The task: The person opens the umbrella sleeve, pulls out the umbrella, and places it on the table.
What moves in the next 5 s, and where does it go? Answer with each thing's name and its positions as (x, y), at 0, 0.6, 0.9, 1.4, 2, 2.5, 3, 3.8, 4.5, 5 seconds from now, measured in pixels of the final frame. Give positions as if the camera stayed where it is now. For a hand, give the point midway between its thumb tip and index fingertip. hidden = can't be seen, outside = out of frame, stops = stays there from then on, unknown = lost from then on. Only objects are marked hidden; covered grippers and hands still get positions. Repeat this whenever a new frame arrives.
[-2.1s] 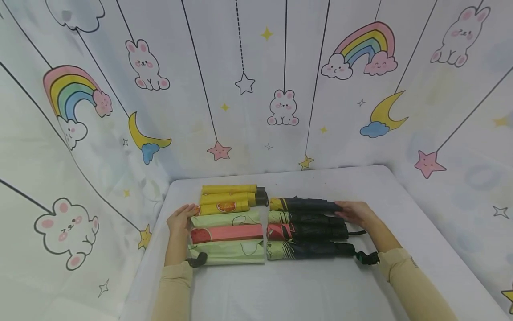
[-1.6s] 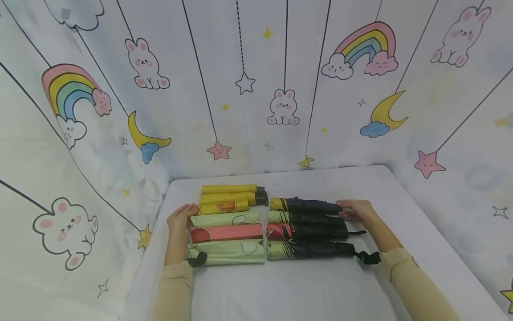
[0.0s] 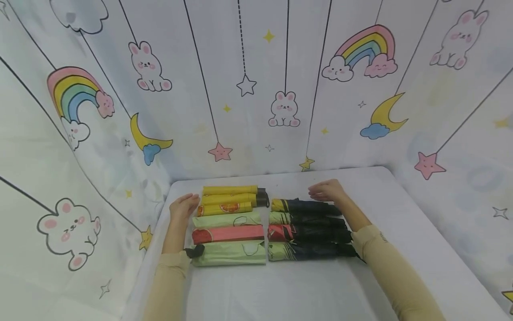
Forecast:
right hand: (312, 188) (295, 188) (285, 188) (271, 198) (266, 200) (266, 201) (265, 196) (268, 193) (273, 189) (275, 189)

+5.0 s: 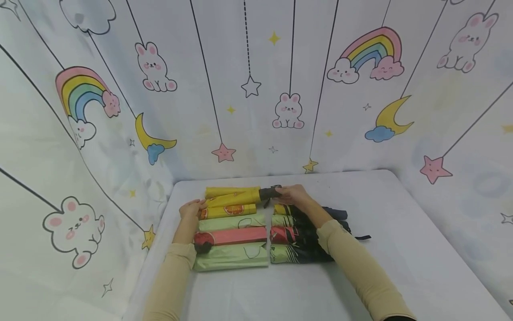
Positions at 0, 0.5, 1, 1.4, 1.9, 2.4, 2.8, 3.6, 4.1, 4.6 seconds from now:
black and yellow folded umbrella: (269, 193) (271, 191) (272, 191) (274, 190) (278, 191) (280, 190) (281, 190) (283, 189) (285, 189) (288, 191)
right hand: (278, 190) (283, 189) (286, 189) (290, 186) (296, 185) (299, 185) (299, 186) (301, 185) (306, 185) (312, 186)

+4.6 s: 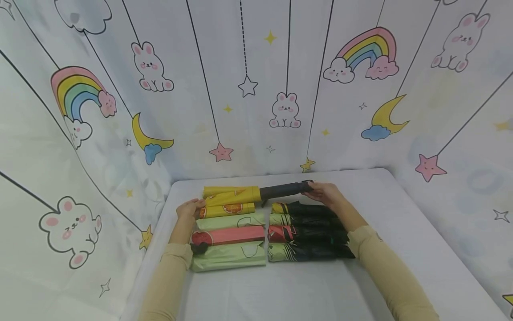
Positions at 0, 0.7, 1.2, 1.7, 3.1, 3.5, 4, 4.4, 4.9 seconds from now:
black and yellow folded umbrella: (285, 190) (288, 190) (291, 190) (296, 193) (303, 197) (305, 200) stops
right hand: (309, 185) (315, 185) (319, 185) (325, 186) (335, 192) (340, 198) (337, 197) (336, 194) (319, 184)

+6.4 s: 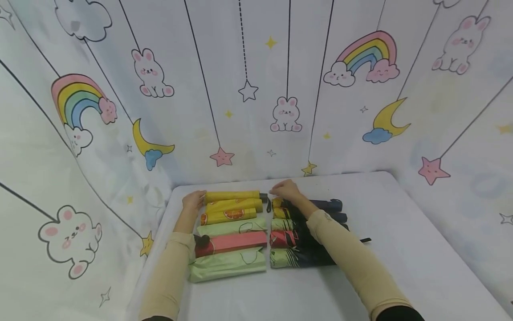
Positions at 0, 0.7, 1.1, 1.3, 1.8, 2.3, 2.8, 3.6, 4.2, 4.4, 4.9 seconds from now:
black and yellow folded umbrella: (264, 196) (263, 196) (263, 196) (263, 196) (261, 189) (259, 188) (259, 188) (262, 186) stops
right hand: (273, 191) (267, 196) (268, 198) (267, 199) (263, 191) (261, 187) (261, 187) (265, 183) (268, 183) (269, 183) (272, 181)

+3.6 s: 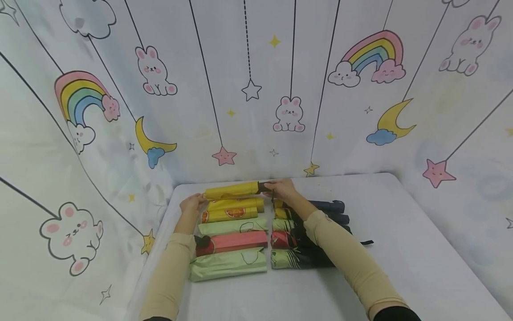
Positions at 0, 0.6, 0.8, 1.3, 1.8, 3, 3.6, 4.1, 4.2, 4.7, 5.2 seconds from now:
black and yellow folded umbrella: (264, 186) (264, 185) (264, 185) (266, 185) (268, 184) (272, 184) (273, 183) (275, 183) (276, 183) (279, 183) (281, 183)
right hand: (267, 183) (270, 183) (271, 183) (274, 181) (280, 179) (287, 178) (289, 177) (293, 177) (295, 177) (300, 177) (305, 176)

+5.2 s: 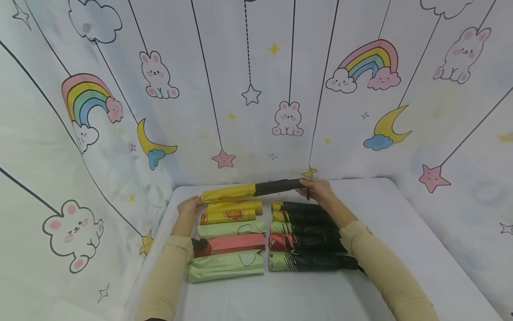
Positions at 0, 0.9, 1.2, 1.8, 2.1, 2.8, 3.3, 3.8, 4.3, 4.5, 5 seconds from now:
black and yellow folded umbrella: (280, 185) (284, 187) (285, 187) (291, 188) (294, 189) (300, 193) (304, 194) (306, 197) stops
right hand: (303, 179) (309, 180) (311, 180) (317, 182) (322, 183) (331, 187) (337, 190) (339, 196) (339, 198) (338, 197) (332, 192)

